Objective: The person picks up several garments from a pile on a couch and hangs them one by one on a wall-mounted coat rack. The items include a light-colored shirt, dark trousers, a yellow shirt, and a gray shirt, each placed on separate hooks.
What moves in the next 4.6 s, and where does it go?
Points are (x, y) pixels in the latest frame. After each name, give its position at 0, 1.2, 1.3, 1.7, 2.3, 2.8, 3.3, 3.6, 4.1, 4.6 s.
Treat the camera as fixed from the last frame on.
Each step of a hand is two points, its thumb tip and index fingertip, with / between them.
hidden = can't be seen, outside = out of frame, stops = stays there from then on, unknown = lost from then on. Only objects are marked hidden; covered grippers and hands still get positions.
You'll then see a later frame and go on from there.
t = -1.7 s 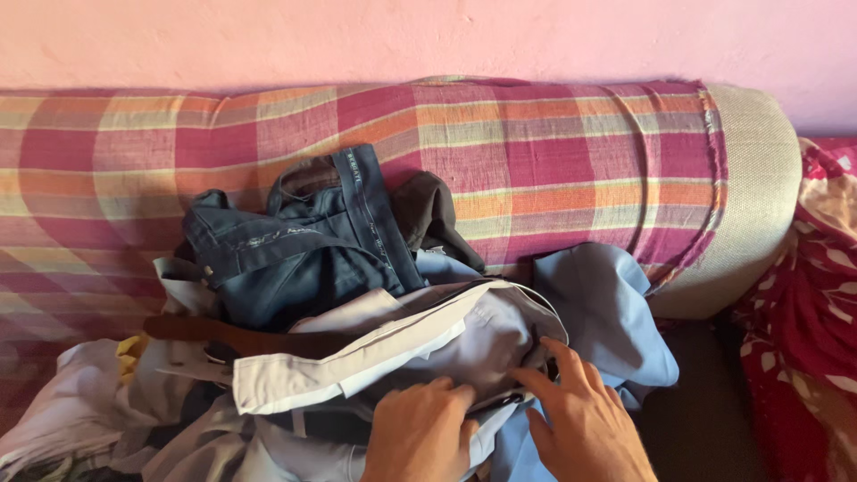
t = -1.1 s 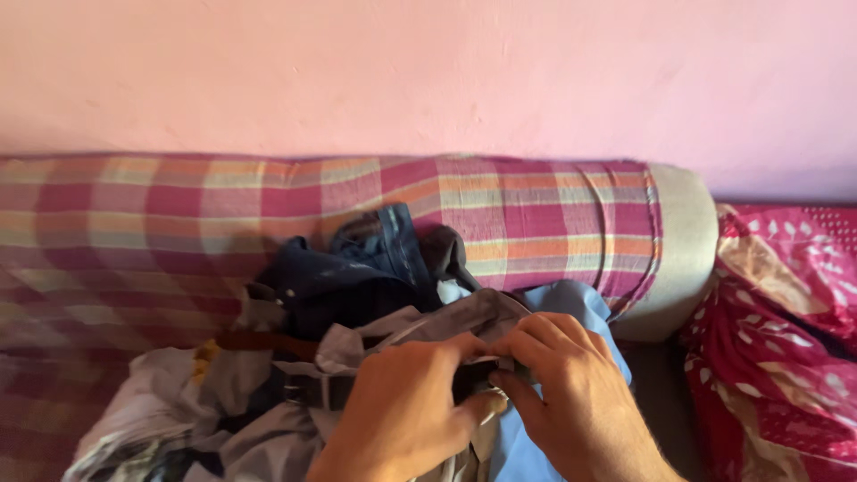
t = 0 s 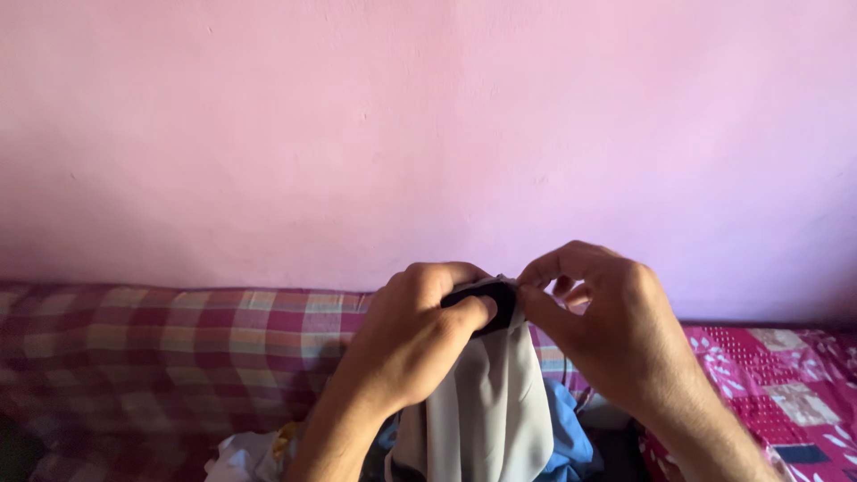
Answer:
light gray trousers with belt: (482, 395) (432, 365) (434, 363) (424, 372) (413, 325) (387, 212) (413, 77) outside outside outside
left hand: (488, 301)/(495, 310) (458, 198)/(465, 167) (445, 230)/(474, 236) (420, 210)/(449, 230) (376, 124)/(427, 138) (262, 74)/(337, 83) outside/(322, 50) outside outside outside
right hand: (526, 292)/(523, 281) (460, 198)/(470, 149) (470, 194)/(478, 156) (482, 218)/(464, 215) (480, 181)/(456, 204) (482, 32)/(481, 72) outside outside outside outside

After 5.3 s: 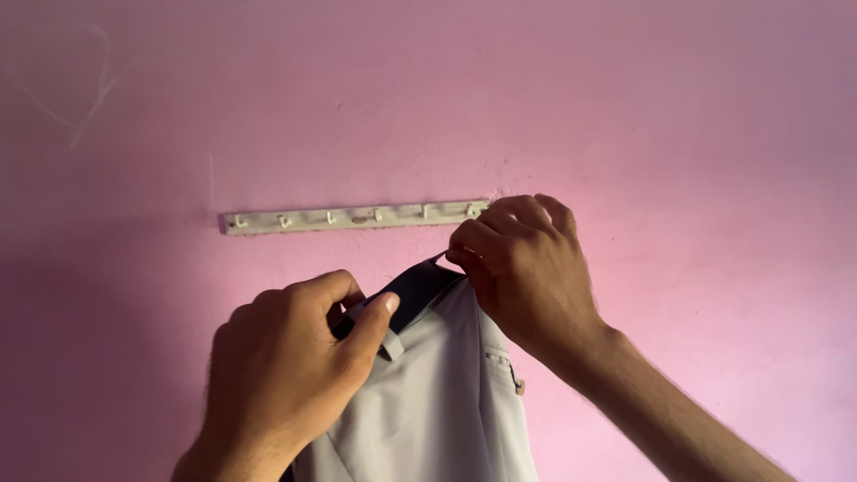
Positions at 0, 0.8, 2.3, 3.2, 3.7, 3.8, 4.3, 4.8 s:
light gray trousers with belt: (422, 395) (434, 369) (435, 373) (432, 371) (466, 399) stops
left hand: (387, 306)/(356, 336) (391, 240)/(365, 267) (400, 225)/(381, 242) (398, 231)/(379, 247) (386, 252)/(364, 247) (370, 249)/(347, 240) (334, 274)/(303, 239) (276, 349)/(272, 292)
right hand: (455, 252)/(464, 248) (438, 196)/(437, 198) (434, 202)/(435, 204) (443, 213)/(440, 213) (452, 209)/(449, 199) (460, 212)/(462, 194) (503, 258)/(509, 214) (553, 303)/(549, 254)

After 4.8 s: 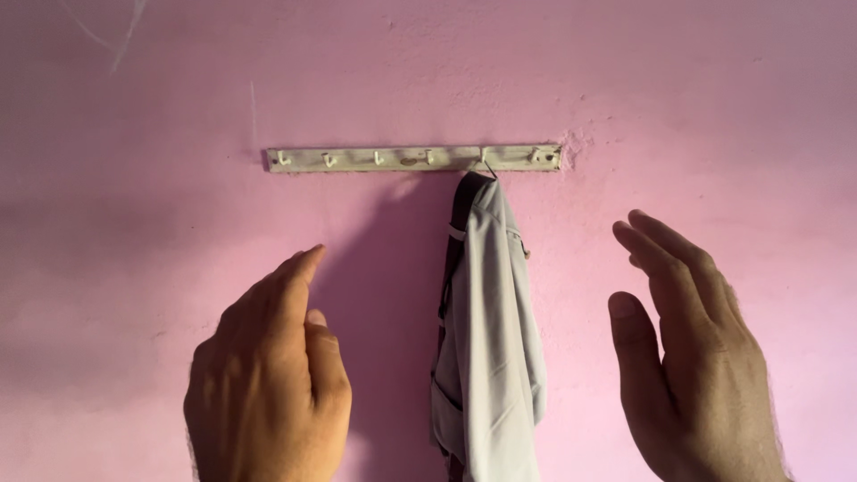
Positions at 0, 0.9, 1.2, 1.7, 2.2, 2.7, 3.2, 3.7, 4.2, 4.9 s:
left hand: (309, 320)/(303, 257) outside/(320, 423) outside outside outside outside outside outside outside outside
right hand: (626, 294)/(627, 233) outside/(565, 441) outside outside outside outside outside outside outside outside

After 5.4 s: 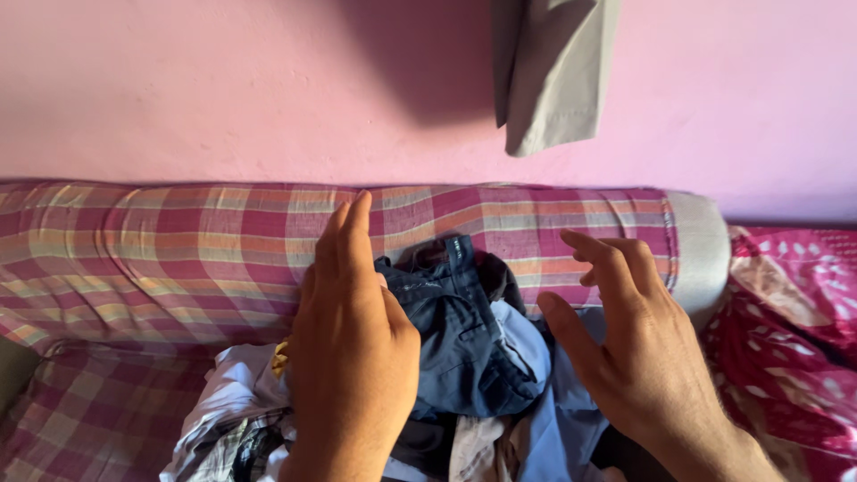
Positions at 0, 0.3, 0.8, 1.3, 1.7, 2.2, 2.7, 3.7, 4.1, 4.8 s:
dark blue trousers: (462, 335) (462, 335) (462, 335) (462, 335) (450, 322) (445, 321) (440, 326) (351, 315) hidden hidden
left hand: (373, 276)/(354, 198) (387, 288)/(362, 226) (414, 311)/(381, 252) (428, 313)/(411, 259) (430, 310)/(425, 278) (406, 297)/(408, 284) (371, 310)/(388, 302) (242, 140)/(291, 220) unknown
right hand: (544, 298)/(573, 237) (511, 316)/(528, 268) (492, 328)/(507, 290) (480, 336)/(495, 298) (478, 347)/(490, 306) (486, 344)/(499, 329) (495, 322)/(496, 312) (440, 88)/(439, 69) unknown

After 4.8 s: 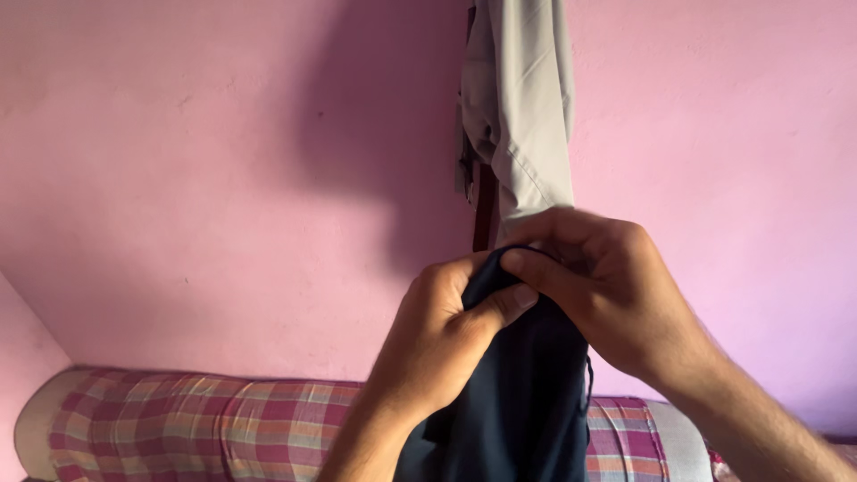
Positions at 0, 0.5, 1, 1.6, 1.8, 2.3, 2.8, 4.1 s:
dark blue trousers: (516, 395) (441, 331) (443, 348) (507, 427) (563, 466) outside outside (467, 197)
left hand: (533, 283)/(543, 272) (415, 159)/(427, 200) (373, 199)/(405, 215) (381, 258)/(350, 317) (445, 298)/(432, 366) (410, 305)/(392, 396) (328, 281)/(298, 383) (389, 145)/(383, 183)
right hand: (520, 264)/(506, 252) (518, 310)/(490, 310) (557, 269)/(574, 266) (617, 245)/(596, 258) (654, 239)/(618, 241) (708, 203)/(708, 192) (658, 176)/(653, 146) (555, 90)/(550, 81)

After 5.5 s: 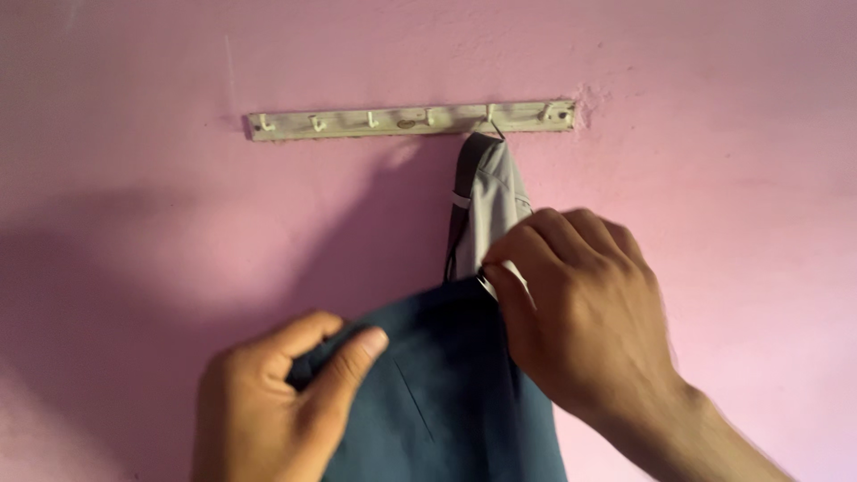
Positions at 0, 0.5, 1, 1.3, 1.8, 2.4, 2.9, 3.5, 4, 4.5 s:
dark blue trousers: (435, 395) (367, 364) (355, 339) (359, 318) (331, 284) (306, 278) (320, 271) (312, 282) (329, 296) (341, 304)
left hand: (369, 340)/(356, 354) (294, 239)/(294, 230) (285, 206)/(288, 218) (286, 196)/(285, 211) (259, 167)/(266, 183) (233, 135)/(234, 145) (248, 134)/(246, 138) (248, 165)/(248, 172) (290, 210)/(283, 208) (277, 250)/(281, 232)
right hand: (498, 268)/(501, 264) (437, 212)/(435, 210) (417, 191)/(415, 193) (399, 175)/(399, 177) (366, 143)/(365, 146) (321, 111)/(325, 117) (329, 108)/(326, 113) (336, 124)/(335, 129) (333, 175)/(322, 115) (373, 220)/(356, 206)

